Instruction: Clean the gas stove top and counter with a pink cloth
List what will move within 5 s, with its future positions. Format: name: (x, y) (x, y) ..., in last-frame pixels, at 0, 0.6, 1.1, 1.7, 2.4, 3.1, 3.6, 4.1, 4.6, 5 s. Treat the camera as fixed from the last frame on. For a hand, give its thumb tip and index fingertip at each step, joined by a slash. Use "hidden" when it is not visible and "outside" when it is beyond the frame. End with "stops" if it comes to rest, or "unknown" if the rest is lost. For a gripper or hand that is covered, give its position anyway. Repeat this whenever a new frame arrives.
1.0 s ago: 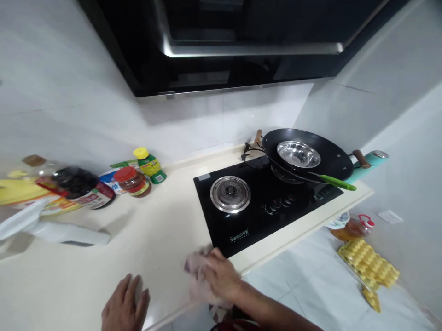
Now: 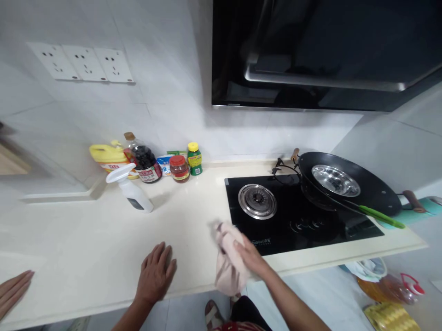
pink cloth: (229, 257) (266, 238) (213, 253) (247, 266) (270, 261) (211, 265) (210, 267) (177, 275) (106, 288) (169, 280)
left hand: (171, 260)/(169, 247) (171, 261)/(169, 247) (172, 261)/(169, 247) (222, 271)/(217, 257) (281, 298)/(273, 274) (226, 284)/(209, 271) (239, 252)/(234, 242) (198, 281)/(189, 262) (126, 287)/(109, 287) (185, 284)/(170, 285)
right hand: (235, 241)/(231, 232) (262, 232)/(271, 221) (203, 260)/(208, 239) (249, 280)/(246, 268) (266, 270)/(262, 264) (250, 239)/(246, 235) (270, 247)/(264, 238) stops

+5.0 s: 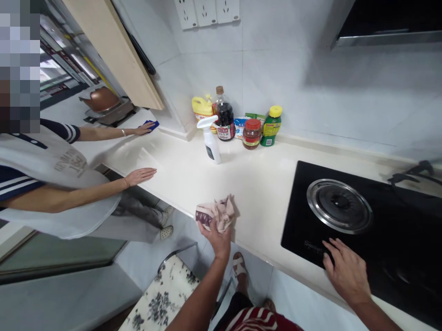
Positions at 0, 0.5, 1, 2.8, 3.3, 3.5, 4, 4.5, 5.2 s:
pink cloth: (216, 215) (276, 253) (215, 206) hidden (299, 172) (292, 202) (290, 233) (281, 225) (275, 215)
left hand: (226, 225)/(216, 219) (278, 275)/(274, 257) (221, 209)/(213, 197) unknown
right hand: (326, 255)/(323, 244) (327, 253)/(322, 242) (322, 251)/(318, 240) (324, 248)/(316, 234) (327, 249)/(318, 234) (327, 248)/(318, 234) (328, 250)/(319, 235) (295, 246)/(293, 241) (299, 225)/(298, 220)

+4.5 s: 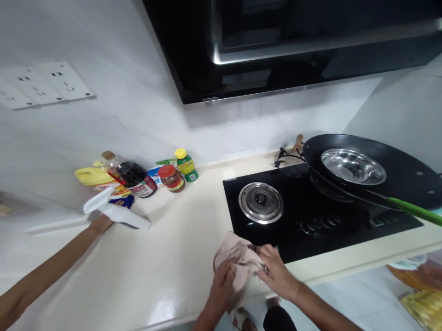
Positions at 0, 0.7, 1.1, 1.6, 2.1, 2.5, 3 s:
pink cloth: (237, 258) (228, 253) (234, 258) (227, 263) (242, 218) (222, 280) (271, 239)
left hand: (234, 268)/(236, 261) (214, 260)/(214, 256) (214, 268)/(207, 253) (185, 271)/(184, 262) (186, 271)/(184, 261) stops
right hand: (257, 270)/(253, 265) (249, 247)/(247, 240) (259, 266)/(266, 268) (229, 294)/(218, 272) (239, 228)/(238, 216) (221, 301)/(217, 279) (270, 240)/(272, 233)

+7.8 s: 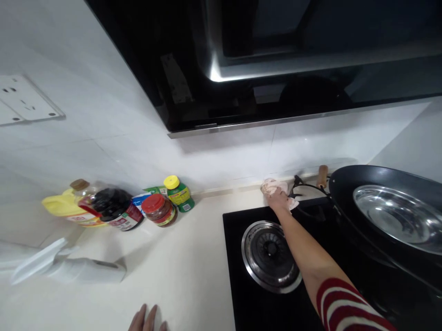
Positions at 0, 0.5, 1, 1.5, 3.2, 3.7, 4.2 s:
pink cloth: (276, 193) (222, 204) (182, 269) (202, 254) (244, 213) (290, 225) (303, 259)
right hand: (269, 194)/(277, 188) (216, 209)/(219, 202) (183, 286)/(183, 272) (205, 237)/(204, 224) (240, 212)/(236, 206) (286, 228)/(283, 217) (297, 260)/(302, 247)

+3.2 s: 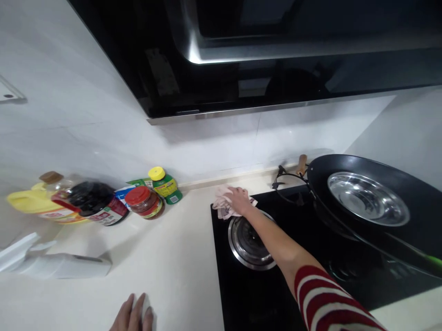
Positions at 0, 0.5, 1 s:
pink cloth: (231, 202) (274, 211) (284, 240)
right hand: (228, 202)/(224, 196) (270, 214)/(267, 204) (279, 241)/(283, 230)

